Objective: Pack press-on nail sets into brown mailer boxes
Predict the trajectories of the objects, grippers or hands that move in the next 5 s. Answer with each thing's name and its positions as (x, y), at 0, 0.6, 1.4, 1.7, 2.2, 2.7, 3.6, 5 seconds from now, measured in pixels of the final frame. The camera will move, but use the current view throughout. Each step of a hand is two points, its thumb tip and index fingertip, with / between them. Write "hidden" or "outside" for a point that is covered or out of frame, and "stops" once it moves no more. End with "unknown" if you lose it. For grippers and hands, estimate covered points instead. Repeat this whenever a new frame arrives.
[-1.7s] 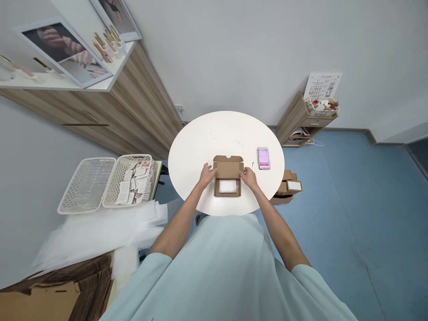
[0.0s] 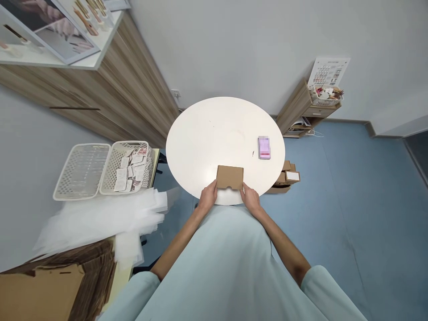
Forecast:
brown mailer box: (230, 177) (230, 178) (229, 172) (229, 171) (231, 179) (232, 179) (234, 185) (310, 193)
left hand: (216, 187)/(220, 181) (217, 189)/(220, 184) (215, 183)/(218, 176) (216, 181)/(219, 175) (216, 178)/(218, 183) (220, 180)/(219, 175) (225, 189)/(220, 184) (301, 199)/(298, 197)
right hand: (242, 191)/(240, 186) (244, 190)/(239, 187) (242, 183)/(240, 178) (242, 180)/(240, 176) (247, 176)/(244, 180) (244, 179)/(243, 174) (248, 188)/(247, 182) (328, 198)/(321, 198)

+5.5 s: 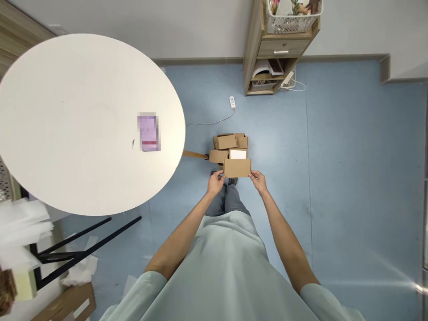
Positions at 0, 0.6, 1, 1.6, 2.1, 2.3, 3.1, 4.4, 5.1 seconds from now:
brown mailer box: (237, 168) (237, 153) (236, 152) (236, 157) stops
left hand: (226, 176)/(225, 172) (230, 158)/(228, 156) (228, 159)/(227, 155) (226, 176)/(226, 175) (216, 189)/(216, 187) (203, 195)/(207, 190) (45, 279)/(67, 259) outside outside
right hand: (248, 173)/(249, 173) (246, 158)/(247, 159) (245, 159)/(246, 158) (243, 174)/(244, 173) (240, 182)/(237, 177) (232, 186)/(227, 181) (85, 258)/(84, 251) outside outside

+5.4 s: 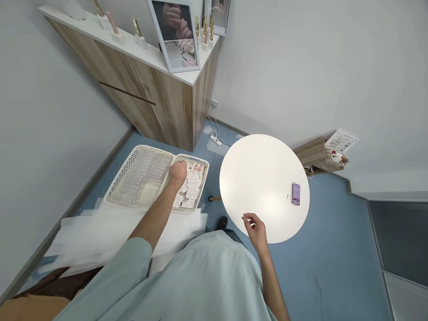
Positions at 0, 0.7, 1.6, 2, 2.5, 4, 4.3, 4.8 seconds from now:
card of pink press-on nails: (179, 169) (248, 198) (275, 212) (277, 217) (283, 226) (284, 235) (276, 227) (279, 228)
left hand: (180, 167)/(182, 166) (244, 197)/(238, 198) (281, 223)/(270, 211) (276, 222)/(265, 215) (284, 236)/(277, 226) (288, 245)/(280, 233) (278, 235)/(266, 223) (278, 231)/(267, 225)
right hand: (244, 217)/(243, 217) (263, 206)/(258, 207) (288, 210)/(282, 210) (286, 213)/(282, 214) (292, 220)/(286, 223) (292, 230)/(285, 230) (288, 229)/(283, 228) (289, 224)/(285, 225)

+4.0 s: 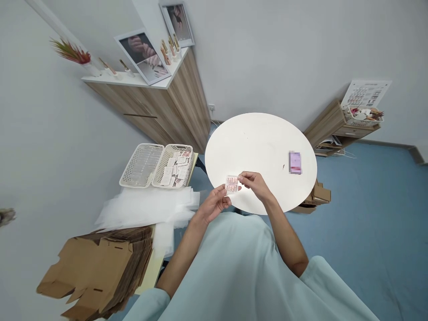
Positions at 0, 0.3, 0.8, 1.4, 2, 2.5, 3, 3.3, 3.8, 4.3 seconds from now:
card of pink press-on nails: (232, 184) (229, 180) (234, 182) (231, 178) (235, 179) (236, 174) (235, 178) (233, 182) (225, 187) (228, 185)
left hand: (228, 188)/(234, 186) (235, 189)/(226, 180) (229, 182)/(225, 181) (228, 170)/(228, 171) (236, 171)/(242, 170) (237, 171)/(232, 167) (232, 174)/(231, 173) (232, 178)/(234, 180) (216, 181)/(214, 182) (179, 183)/(179, 183)
right hand: (239, 177)/(239, 181) (238, 178)/(239, 181) (243, 175)/(244, 179) (242, 181)/(241, 183) (243, 183)/(243, 182) (243, 179)/(243, 181) (239, 184)/(239, 169) (230, 185)/(231, 169) (224, 189)/(220, 178) (220, 186)/(219, 177)

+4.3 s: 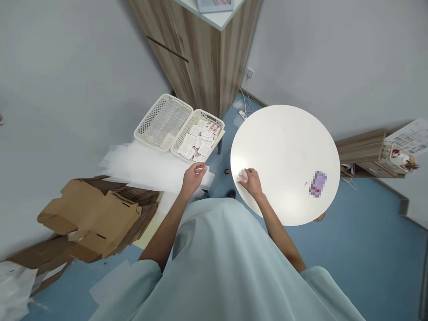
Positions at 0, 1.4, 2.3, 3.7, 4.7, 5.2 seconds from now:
clear plastic hinged case: hidden (164, 129) (215, 155) (263, 192) (237, 189) (248, 183)
left hand: (207, 166)/(205, 164) (165, 133)/(173, 130) (210, 156)/(206, 154) (266, 201)/(264, 179) (233, 191)/(238, 178) (241, 188)/(243, 175)
right hand: (240, 180)/(242, 170) (208, 167)/(215, 159) (231, 175)/(237, 159) (263, 202)/(266, 187) (253, 189)/(246, 187) (258, 178)/(253, 181)

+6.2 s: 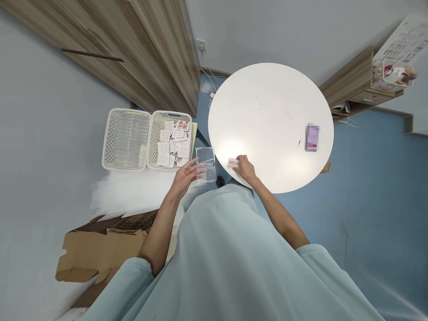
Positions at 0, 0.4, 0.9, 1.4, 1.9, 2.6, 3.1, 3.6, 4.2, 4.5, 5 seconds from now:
card of pink press-on nails: (233, 163) (236, 158) (227, 161) (227, 169) (226, 176) (225, 167) (228, 168) (230, 166) (229, 160) (229, 160) (234, 160)
clear plastic hinged case: (206, 166) (214, 165) (224, 165) (228, 164) (229, 171) (224, 172) (227, 172) (230, 167) (229, 160) stops
left hand: (203, 168)/(199, 157) (210, 168)/(208, 155) (218, 168)/(217, 153) (223, 169)/(221, 153) (223, 174)/(223, 158) (213, 164)/(221, 160) (218, 167)/(221, 157) (225, 171)/(222, 166) (226, 162)/(223, 161) (226, 162)/(223, 163) (203, 164)/(203, 164)
right hand: (235, 167)/(236, 160) (242, 160)/(242, 158) (231, 165)/(232, 160) (232, 172)/(230, 167) (240, 151)/(238, 153) (232, 181)/(232, 175) (234, 178)/(234, 185) (235, 173)/(235, 179) (231, 166)/(231, 171) (232, 164)/(232, 171) (229, 163)/(230, 172)

